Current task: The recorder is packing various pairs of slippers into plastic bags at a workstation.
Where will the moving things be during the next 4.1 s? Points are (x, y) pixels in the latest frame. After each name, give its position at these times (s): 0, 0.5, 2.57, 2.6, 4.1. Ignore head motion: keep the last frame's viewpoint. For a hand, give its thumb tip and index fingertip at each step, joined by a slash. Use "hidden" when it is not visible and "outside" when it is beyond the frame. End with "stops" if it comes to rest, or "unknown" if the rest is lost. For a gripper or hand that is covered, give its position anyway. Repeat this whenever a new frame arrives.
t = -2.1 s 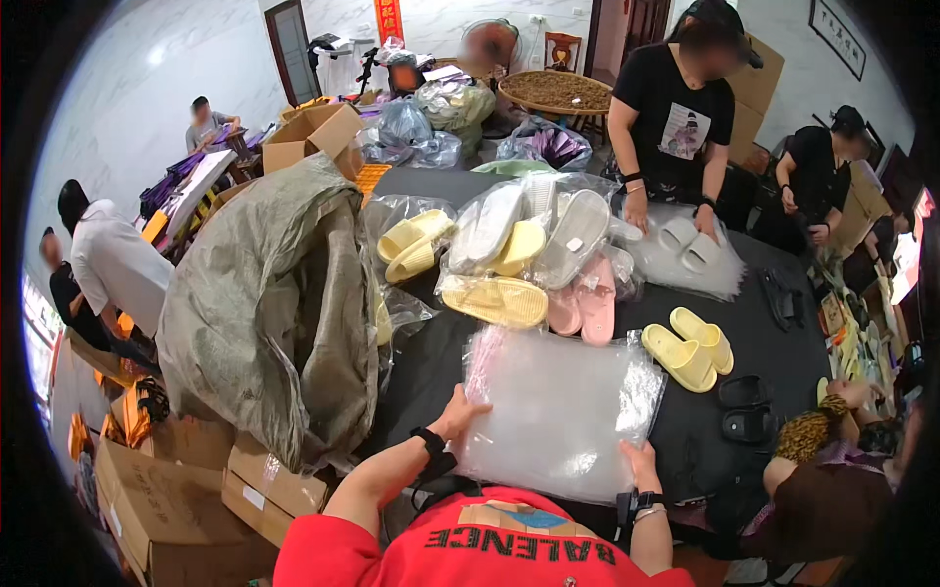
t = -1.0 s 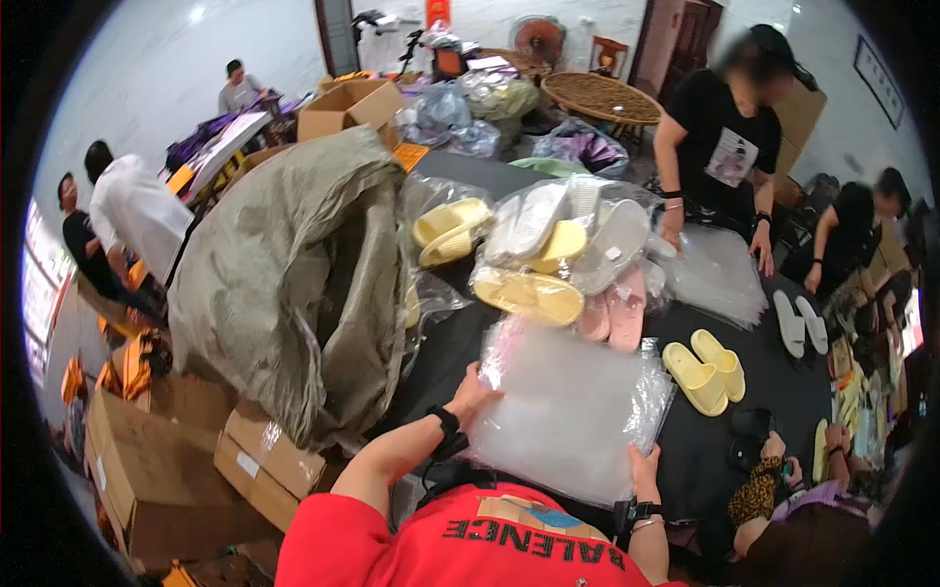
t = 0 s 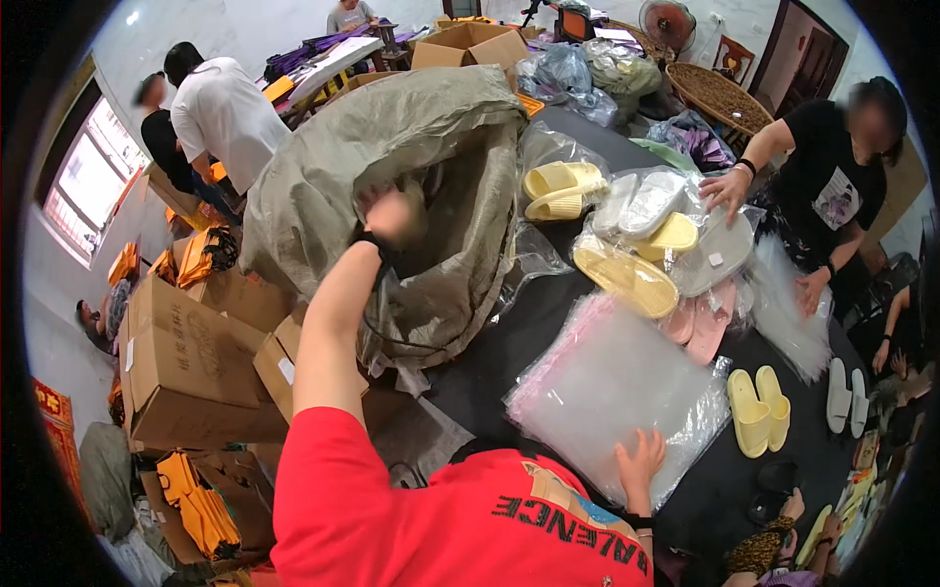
pair of white ribbed slippers: hidden hidden (439, 160) (441, 161) (639, 383)
clear plastic slipper bag: hidden hidden (434, 173) (435, 174) (636, 386)
left hand: (401, 205)/(393, 190) (421, 207)/(398, 184) (408, 145)/(410, 151) (415, 143)/(415, 150) (630, 376)/(641, 354)

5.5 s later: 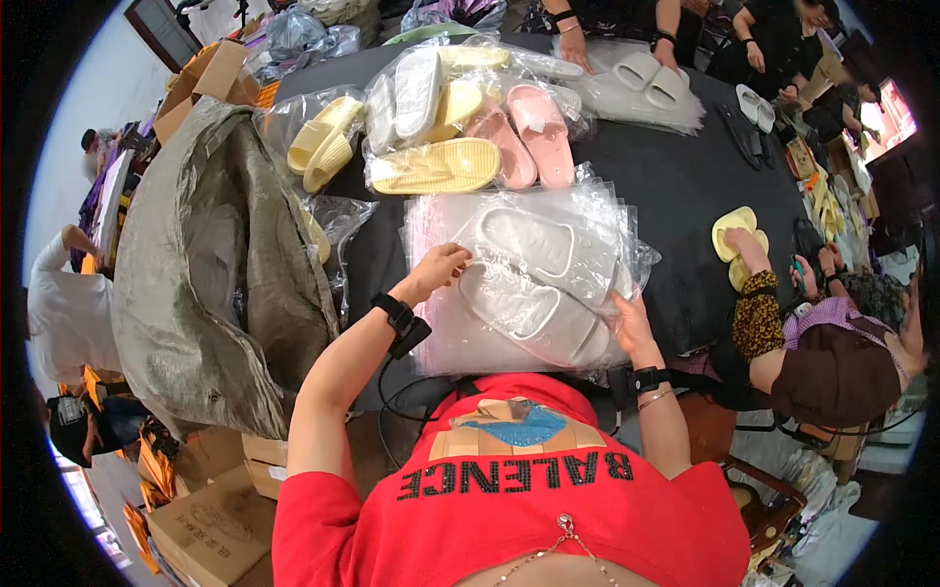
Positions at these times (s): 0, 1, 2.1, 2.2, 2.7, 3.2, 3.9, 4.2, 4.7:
pair of white ribbed slippers: (538, 285) (522, 283) (518, 288) (514, 287) (489, 268) (379, 189) (471, 256) (462, 258) (461, 256)
clear plastic slipper bag: (540, 282) (524, 278) (516, 281) (515, 280) (514, 276) (518, 281) stops
left hand: (466, 260)/(470, 258) (464, 242)/(457, 233) (520, 295)/(521, 271) (518, 291)/(518, 270) (479, 280)/(487, 263) (355, 201)/(358, 189) (464, 264)/(470, 249) (450, 262)/(456, 249) (456, 263)/(460, 249)
right hand: (612, 294)/(618, 274) (607, 269)/(606, 262) (598, 267)/(595, 262) (598, 283)/(593, 279) (608, 296)/(607, 298) (617, 292)/(624, 284) (601, 303)/(602, 292) (582, 302)/(588, 280) (563, 263)/(574, 237)

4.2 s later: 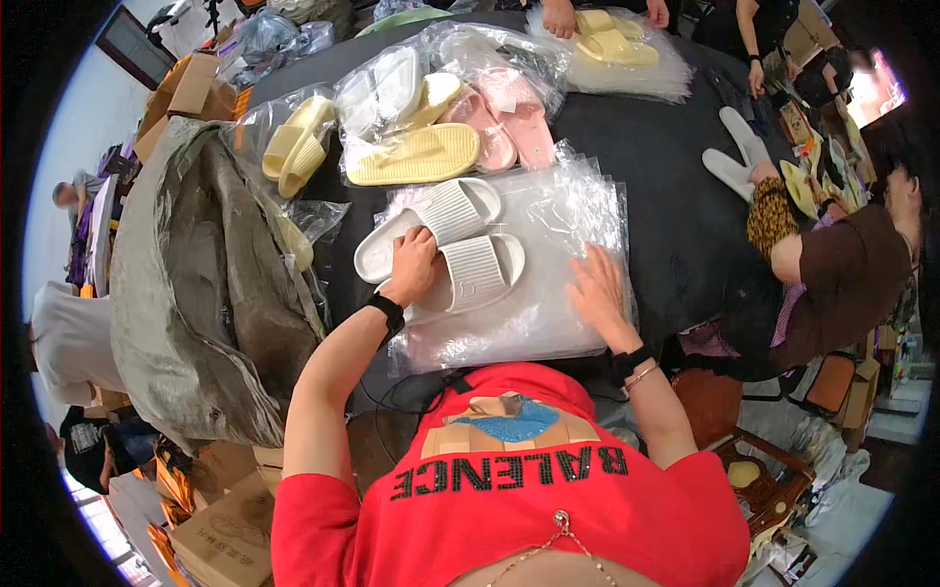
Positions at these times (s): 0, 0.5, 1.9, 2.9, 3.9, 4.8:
pair of white ribbed slippers: (445, 249) (445, 247) (458, 294) (536, 258) (656, 173) (656, 173)
clear plastic slipper bag: (511, 273) (510, 267) (492, 270) stops
left hand: (433, 255)/(438, 241) (439, 256)/(442, 240) (450, 289)/(462, 274) (470, 269)/(474, 247) (274, 255)/(270, 243) (232, 291)/(201, 263)
right hand: (573, 286)/(577, 262) (550, 246)/(560, 217) (529, 353)/(537, 311) (588, 289)/(590, 267) (546, 324)/(562, 278) unknown

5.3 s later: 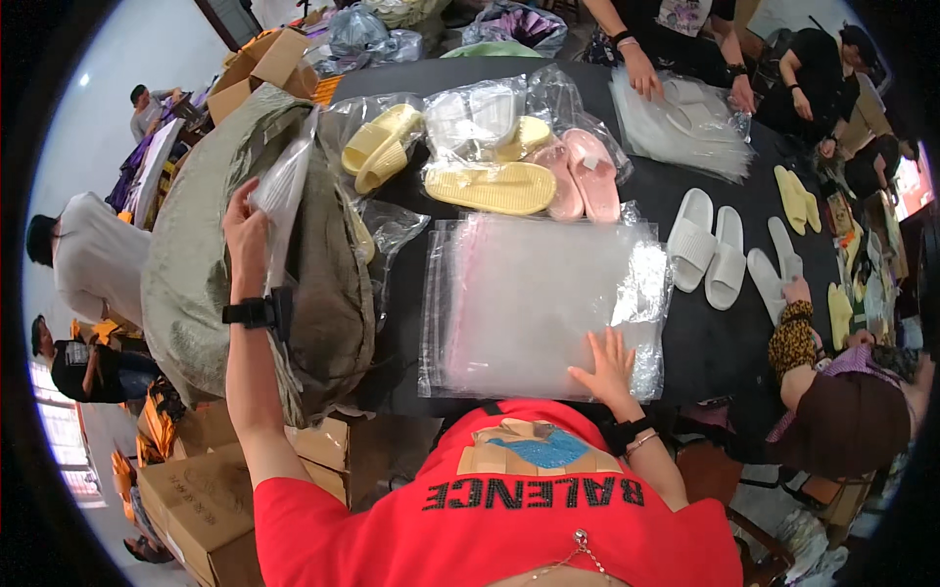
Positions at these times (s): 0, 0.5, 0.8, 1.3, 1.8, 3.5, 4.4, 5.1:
pair of light grey slippers: (282, 191) (562, 314) (567, 319) (561, 319) (556, 317) (501, 217) (455, 253) (551, 323)
clear plastic slipper bag: (282, 205) (548, 310) stops
left hand: (264, 219)/(262, 181) (518, 370)/(557, 351) (487, 347)/(496, 339) (460, 318)/(462, 312) (465, 273)/(467, 276) (482, 216)/(473, 201) (441, 257)/(443, 246) (522, 325)/(532, 318)

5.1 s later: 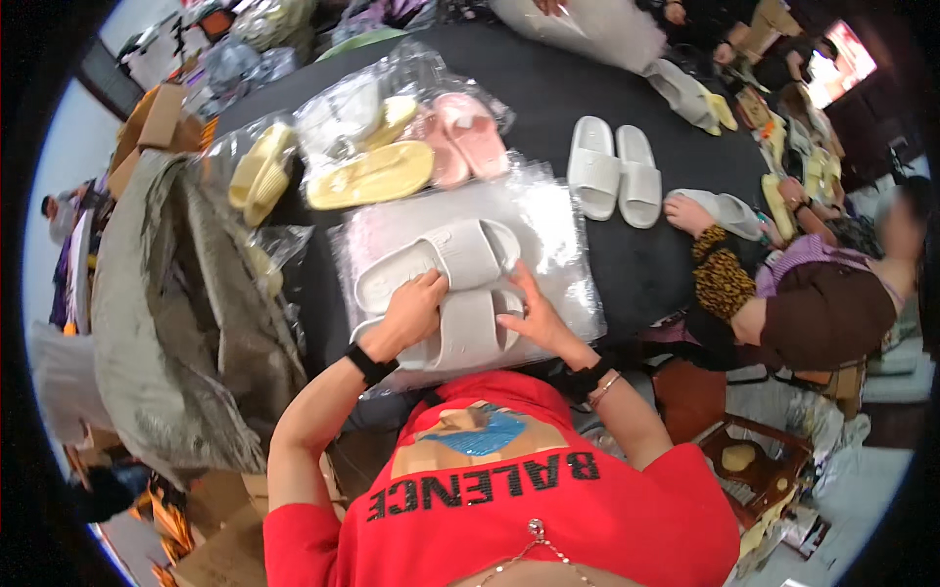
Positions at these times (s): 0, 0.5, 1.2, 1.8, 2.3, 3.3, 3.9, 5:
pair of light grey slippers: (444, 296) (621, 149) (682, 207) stops
pair of yellow slippers: hidden hidden hidden hidden hidden (159, 312) (262, 274) (386, 231)
clear plastic slipper bag: hidden hidden hidden hidden hidden (160, 317) (261, 278) (381, 213)
bagged pair of yellow slippers: hidden hidden hidden hidden hidden (119, 330) (287, 282) (287, 282)
left hand: (435, 304)/(443, 294) (440, 273)/(445, 256) (208, 298)/(200, 286) (186, 327)/(167, 331) (212, 326)/(193, 331) (123, 348)/(129, 336) (229, 310)/(220, 302) (348, 333)/(340, 295)
right hand: (502, 318)/(513, 274) (620, 204)/(648, 196) (527, 299)/(530, 273) (524, 302)/(523, 280) (523, 310)/(522, 289) (520, 307)/(518, 284) (517, 312)/(515, 289) (461, 274)/(449, 259)

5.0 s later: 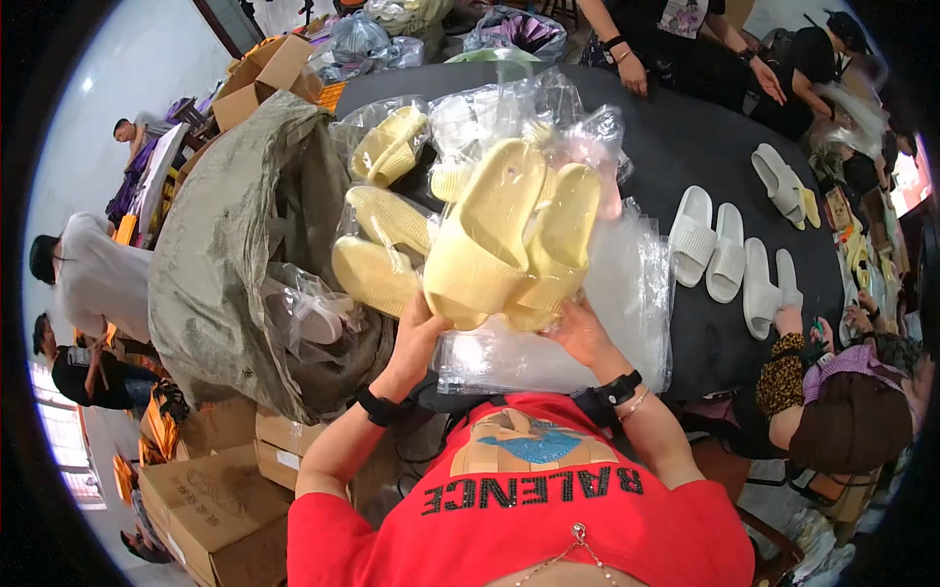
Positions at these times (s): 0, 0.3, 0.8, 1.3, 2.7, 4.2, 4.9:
pair of yellow slippers: (511, 238) (553, 287) (575, 291) (582, 279) (572, 288) (519, 296) (412, 178)
clear plastic slipper bag: (511, 220) (551, 273) (568, 285) (570, 283) (560, 295) (562, 311) (562, 309)
left hand: (451, 317)/(452, 281) (523, 391)/(531, 380) (521, 225)/(494, 204) (493, 248)/(492, 233) (469, 240)/(465, 205) (514, 306)/(521, 287) (388, 175)/(398, 178)
right hand: (565, 298)/(555, 281) (622, 305)/(620, 288) (627, 340)/(637, 332) (659, 322)/(667, 311) (633, 343)/(641, 326) (663, 353)/(666, 347) (666, 356)/(667, 351)

